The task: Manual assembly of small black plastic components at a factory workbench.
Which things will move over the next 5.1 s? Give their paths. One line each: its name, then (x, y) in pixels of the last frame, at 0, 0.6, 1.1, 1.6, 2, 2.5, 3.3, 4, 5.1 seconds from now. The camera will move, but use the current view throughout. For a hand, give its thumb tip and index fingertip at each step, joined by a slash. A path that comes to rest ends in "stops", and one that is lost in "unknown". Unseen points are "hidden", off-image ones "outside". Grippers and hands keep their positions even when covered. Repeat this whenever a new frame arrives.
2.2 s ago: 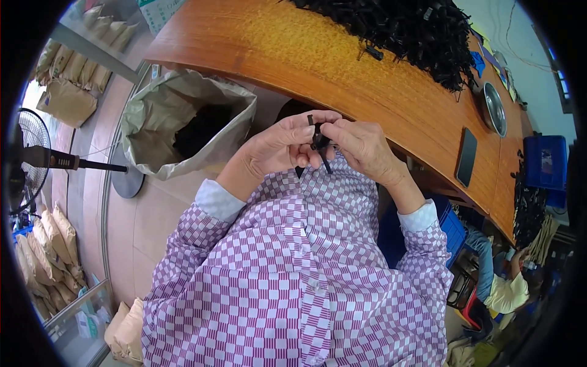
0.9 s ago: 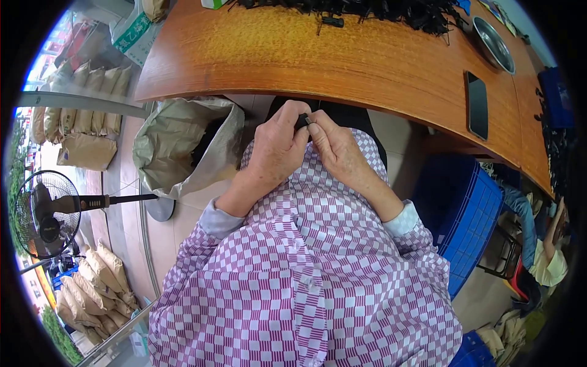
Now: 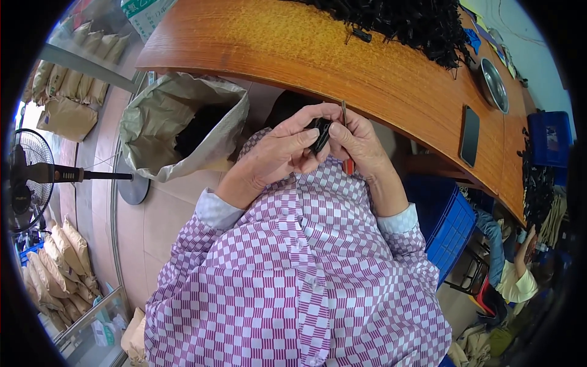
red-handled trimming knife: (347, 147) (350, 148) (342, 152) (332, 143) hidden hidden (343, 149) (324, 132) (345, 146)
small black plastic part: (319, 134) (329, 120) (328, 112) (312, 109) (178, 114) (200, 119) hidden hidden hidden
small black plastic part: (361, 35) (361, 35) (361, 35) (361, 35) (364, 36) (363, 54) (340, 132) (318, 110) hidden
left hand: (317, 129)/(337, 113) (325, 129)/(336, 102) (324, 122)/(330, 98) (306, 116)/(315, 94) (179, 121)/(179, 104) (200, 125)/(199, 113) (325, 114)/(339, 120) (307, 121)/(315, 97) (312, 116)/(314, 92)
right hand: (332, 125)/(324, 124) (345, 116)/(329, 108) (341, 121)/(322, 107) (320, 111)/(305, 102) (370, 41)/(377, 33) (370, 65)/(375, 54) (352, 134)/(349, 121) (324, 120)/(308, 107) (332, 120)/(318, 111)

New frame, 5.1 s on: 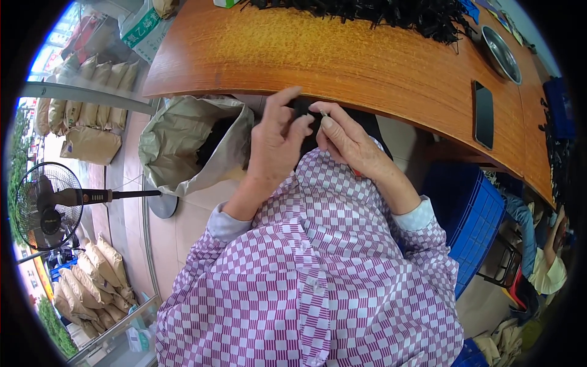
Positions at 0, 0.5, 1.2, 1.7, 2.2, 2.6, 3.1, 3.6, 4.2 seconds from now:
red-handled trimming knife: (341, 145) (343, 137) (338, 152) (328, 128) hidden hidden hidden (395, 44) (337, 116)
small black plastic part: hidden (306, 123) (298, 125) (318, 118) (204, 116) (208, 138) hidden hidden hidden
small black plastic part: hidden hidden hidden hidden hidden hidden (302, 68) (304, 67) (317, 84)
left hand: (303, 120)/(301, 95) (300, 123)/(306, 100) (310, 136)/(311, 113) (316, 127)/(313, 110) (211, 117)/(206, 110) (213, 140)/(210, 134) (215, 135)/(213, 127) (292, 82)/(296, 67) (308, 94)/(302, 93)
right hand: (322, 121)/(310, 113) (323, 111)/(318, 109) (321, 126)/(320, 138) (322, 124)/(317, 130) (359, 18)/(369, 1) (358, 7)/outside (368, 21)/(369, 16) (368, 21)/(363, 24) (318, 94)/(315, 85)

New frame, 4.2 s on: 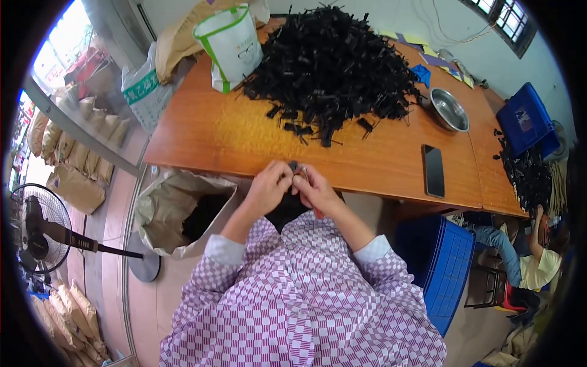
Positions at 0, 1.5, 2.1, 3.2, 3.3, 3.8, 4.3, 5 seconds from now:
red-handled trimming knife: (311, 195) (296, 211) (313, 213) (306, 224) (305, 225) (302, 221) (311, 211) (324, 197)
small black plastic part: (293, 168) (288, 199) (275, 194) (290, 189) (291, 189) (284, 189) hidden hidden
small black plastic part: (305, 131) (305, 131) (305, 131) (305, 131) (305, 131) (305, 131) (303, 130) (298, 185)
left hand: (288, 178)/(284, 178) (285, 207)/(285, 196) (269, 195)/(276, 181) (287, 203)/(288, 182) (287, 203)/(289, 181) (278, 201)/(281, 183) (203, 198)/(196, 184) (287, 181)/(299, 171)
right hand: (296, 179)/(293, 170) (292, 210)/(293, 213) (297, 198)/(293, 194) (299, 198)/(284, 198) (298, 199)/(284, 198) (287, 197)/(277, 198) (307, 136)/(315, 133) (311, 196)/(312, 197)

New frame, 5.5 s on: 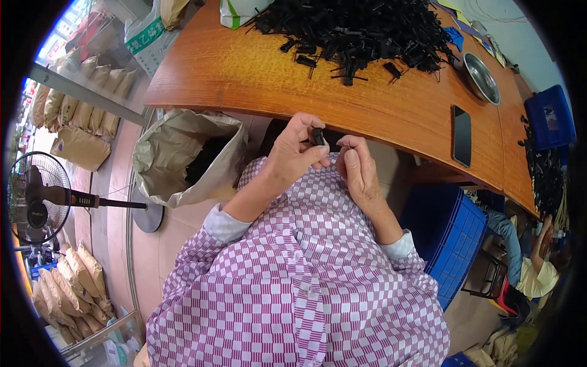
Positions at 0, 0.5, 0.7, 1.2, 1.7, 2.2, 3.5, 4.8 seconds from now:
red-handled trimming knife: (349, 152) (331, 158) (328, 151) (350, 158) (347, 165) (350, 149) hidden hidden
small black plastic part: (317, 138) (322, 149) (324, 145) (311, 134) (323, 154) (326, 147) hidden hidden
left hand: (328, 148)/(323, 127) (321, 157)/(323, 140) (319, 152)/(323, 136) (307, 133)/(313, 115) (323, 149)/(339, 136) (325, 152)/(335, 129) (210, 134)/(208, 118) (308, 152)/(311, 147)
right hand: (344, 152)/(340, 147) (330, 158)/(328, 160) (326, 153)/(324, 153) (335, 141)/(331, 137) (335, 146)/(327, 141) (336, 141)/(329, 135) (352, 114)/(355, 105) (379, 102)/(388, 106)

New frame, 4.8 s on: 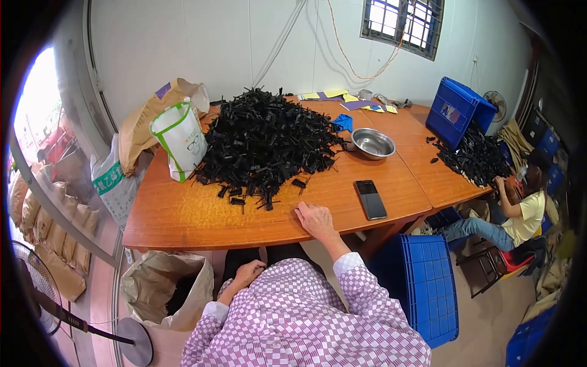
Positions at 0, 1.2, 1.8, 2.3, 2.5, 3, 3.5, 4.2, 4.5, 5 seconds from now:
red-handled trimming knife: hidden hidden hidden hidden (294, 224) (282, 242) (270, 260) (268, 264) stops
small black plastic part: (299, 183) (299, 183) (299, 183) (295, 188) (269, 224) (264, 263) (258, 259) stops
left hand: (263, 269)/(264, 265) (257, 269)/(257, 266) (258, 269)/(258, 266) (258, 274)/(258, 267) (265, 258)/(253, 232) (272, 273)/(267, 254) (267, 268)/(261, 254) (264, 270)/(257, 257) stops
right hand: (298, 211)/(305, 211) (298, 211)/(304, 211) (300, 208)/(303, 204) (301, 195)/(299, 192) (282, 229)/(282, 229) (267, 267)/(269, 265) (269, 258)/(268, 263) (267, 263)/(266, 266) stops

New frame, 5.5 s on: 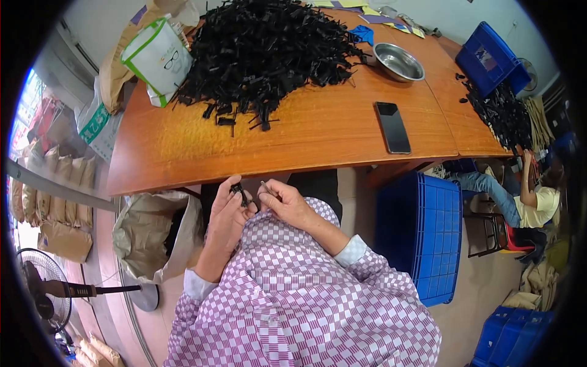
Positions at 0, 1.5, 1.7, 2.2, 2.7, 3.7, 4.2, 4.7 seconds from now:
red-handled trimming knife: (270, 192) (267, 221) (267, 220) (280, 178) (292, 142) (260, 201) (259, 201) (279, 203)
small black plastic part: (239, 194) (244, 195) (245, 194) (166, 211) hidden hidden hidden hidden
small black plastic part: (265, 124) (265, 124) (265, 124) (265, 124) (259, 127) (249, 197) (252, 198) (240, 196)
left hand: (240, 195)/(239, 179) (248, 202)/(244, 183) (246, 202)/(245, 182) (172, 218)/(165, 204) (220, 189)/(209, 164) (256, 203)/(247, 189) (253, 203)/(248, 189) (237, 196)/(242, 177)
right hand: (262, 195)/(260, 194) (252, 199)/(241, 195) (252, 199)/(241, 195) (252, 171)/(251, 153) (273, 127)/(276, 132) (258, 201)/(258, 202) (256, 202)/(257, 204) (261, 193)/(257, 190)

